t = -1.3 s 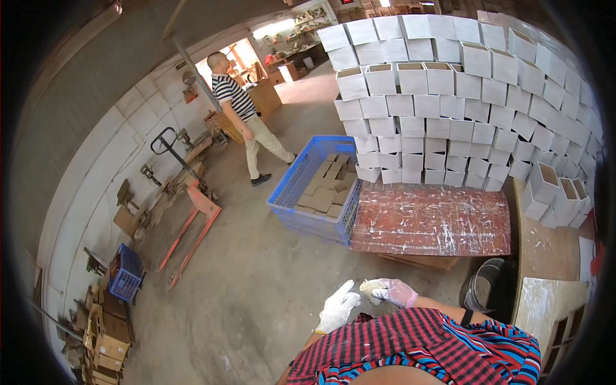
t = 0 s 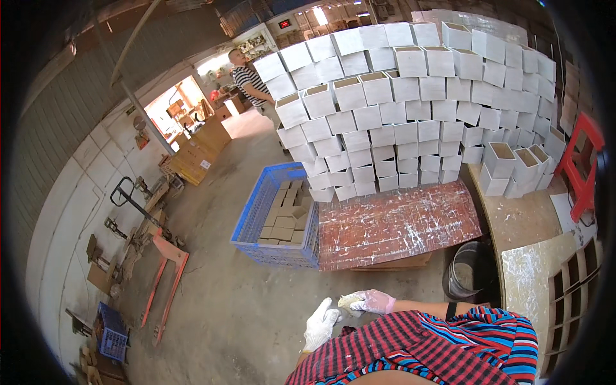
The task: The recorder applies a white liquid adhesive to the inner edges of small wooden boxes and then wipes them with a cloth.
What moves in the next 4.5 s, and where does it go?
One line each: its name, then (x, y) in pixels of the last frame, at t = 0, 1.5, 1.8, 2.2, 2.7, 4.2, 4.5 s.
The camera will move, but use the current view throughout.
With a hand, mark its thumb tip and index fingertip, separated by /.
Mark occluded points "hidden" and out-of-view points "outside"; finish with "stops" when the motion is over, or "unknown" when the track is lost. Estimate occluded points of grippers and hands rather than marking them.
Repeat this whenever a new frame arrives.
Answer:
small pale yellow sponge: (350, 303) (344, 280) (340, 285) (341, 301) (324, 312) (452, 369) outside
left hand: (334, 313)/(328, 302) (275, 271)/(262, 256) (220, 203)/(204, 176) (320, 321)/(312, 306) (323, 314)/(312, 303) (434, 377)/(447, 363) outside
right hand: (351, 307)/(344, 300) (348, 285)/(341, 279) (344, 284)/(336, 278) (343, 305)/(334, 295) (327, 319)/(314, 309) (445, 380)/(452, 366) outside

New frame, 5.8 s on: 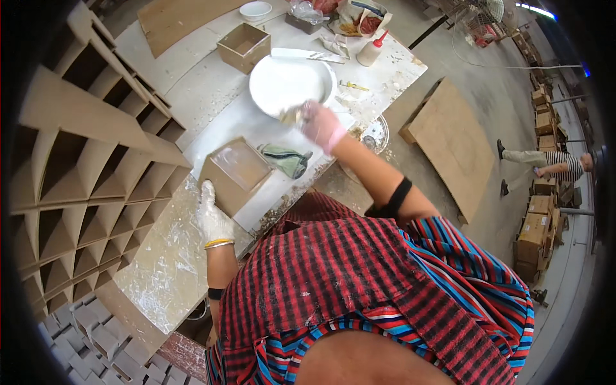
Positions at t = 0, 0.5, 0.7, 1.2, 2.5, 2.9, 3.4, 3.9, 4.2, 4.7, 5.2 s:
small pale yellow sponge: (290, 116) (296, 99) (300, 94) (246, 145) (208, 164) (204, 164) (226, 198) (200, 160) (234, 133) (239, 143) (252, 137)
small wooden box: (234, 174) (234, 163) (235, 162) (231, 165) (223, 177) (225, 178) (232, 165) (231, 171) (232, 166) stops
left hand: (208, 181)/(211, 176) (207, 169)/(203, 166) (207, 169)/(204, 165) (204, 172)/(205, 167) (205, 179)/(206, 170) (205, 181)/(206, 172) (207, 183)/(211, 173) (204, 180)/(206, 171) (205, 177)/(207, 169) (204, 173)/(205, 165) (206, 169)/(203, 162)
right hand: (297, 125)/(290, 115) (303, 99)/(298, 96) (307, 94)/(302, 89) (255, 146)/(246, 144) (212, 164)/(204, 158) (212, 162)/(199, 157) (235, 192)/(220, 196) (207, 161)/(203, 155) (237, 136)/(229, 129) (241, 137)/(238, 134) (260, 138)/(255, 134)

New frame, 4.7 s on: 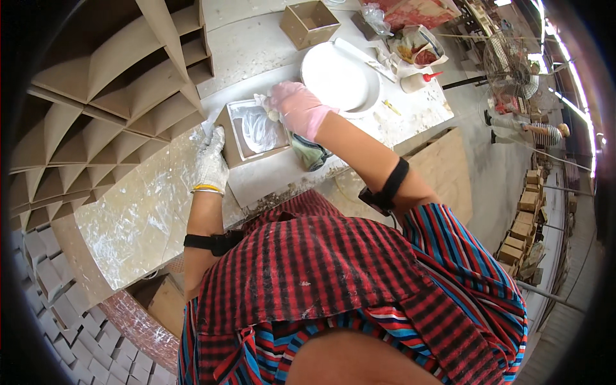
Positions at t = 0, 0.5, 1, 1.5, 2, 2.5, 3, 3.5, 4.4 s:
small pale yellow sponge: (270, 112) (284, 111) (293, 137) (281, 154) (265, 114) (254, 155) (286, 156) (293, 145) (278, 114)
right hand: (277, 107)/(273, 103) (293, 115)/(288, 110) (297, 139)/(296, 131) (285, 157)/(269, 147) (263, 122)/(256, 108) (265, 154)/(244, 145) (294, 155)/(275, 150) (293, 147)/(286, 136) (284, 110)/(282, 105)

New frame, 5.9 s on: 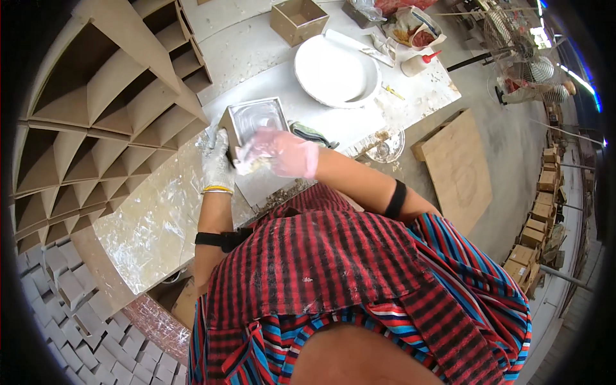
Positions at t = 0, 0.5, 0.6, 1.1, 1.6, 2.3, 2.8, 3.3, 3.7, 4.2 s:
small pale yellow sponge: (249, 165) (268, 97) (261, 84) stops
small wooden box: (253, 124) (225, 147) (226, 146) (245, 134) (244, 133) (249, 138) (249, 135) (244, 133) (241, 132) (249, 145)
green cloth: (310, 135) (310, 135) (308, 128) (298, 95) (293, 145) (291, 143) (298, 138) (259, 183) (229, 171) (208, 155)
left hand: (223, 133)/(221, 125) (210, 148)/(211, 140) (217, 152)/(217, 144) (273, 156)/(267, 136) (266, 164)/(254, 151) (253, 172)/(231, 135) (254, 169)/(221, 134) (254, 173)/(224, 157) (249, 161)/(231, 152) (252, 167)/(226, 162)
right hand: (265, 158)/(241, 160) (274, 117)/(284, 89) (280, 132)/(288, 98) (293, 111)/(290, 89) (289, 146)/(283, 123) (293, 131)/(289, 125) (301, 130)/(288, 116) (273, 161)/(250, 161) (235, 148)/(219, 154) (221, 138)/(210, 141)

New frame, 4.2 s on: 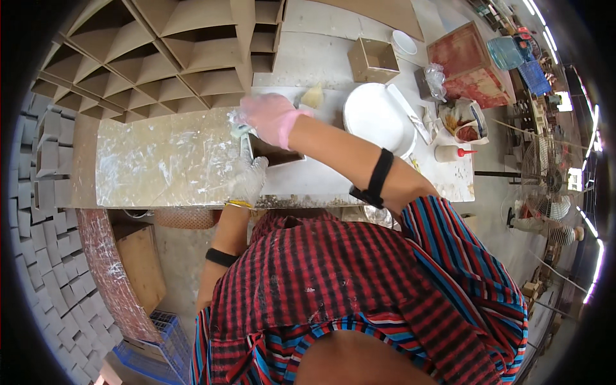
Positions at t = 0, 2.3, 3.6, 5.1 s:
small wooden box: (272, 142) (262, 145) (271, 110) (288, 84)
green cloth: (240, 124) (351, 157) (328, 72) (344, 104)
left hand: (264, 162)/(245, 144) (248, 129)/(261, 123) (243, 97)/(274, 88) (260, 74)/(290, 67)
right hand: (255, 121)/(245, 118) (344, 152)/(340, 135) (307, 71)/(325, 47) (329, 108)/(336, 76)

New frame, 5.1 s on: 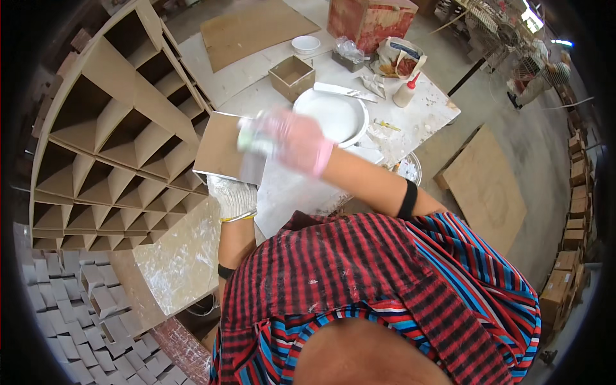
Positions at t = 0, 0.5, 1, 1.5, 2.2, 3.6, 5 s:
small wooden box: (231, 148) (237, 161) (238, 182) (247, 167) (265, 155) (273, 177) (239, 149)
green cloth: (256, 138) (298, 111) (328, 118) (348, 119) (273, 116) (235, 162) (263, 127)
left hand: (209, 156)/(224, 137) (207, 160)/(226, 145) (215, 187)/(225, 172) (221, 173)/(234, 159) (244, 141)/(259, 132) (243, 157)/(256, 151) (220, 148)/(233, 131)
right hand: (259, 145)/(246, 123) (293, 111)/(295, 95) (336, 123)/(331, 118) (340, 101)/(333, 106) (276, 131)/(264, 113) (245, 177)/(214, 158) (265, 141)/(247, 112)

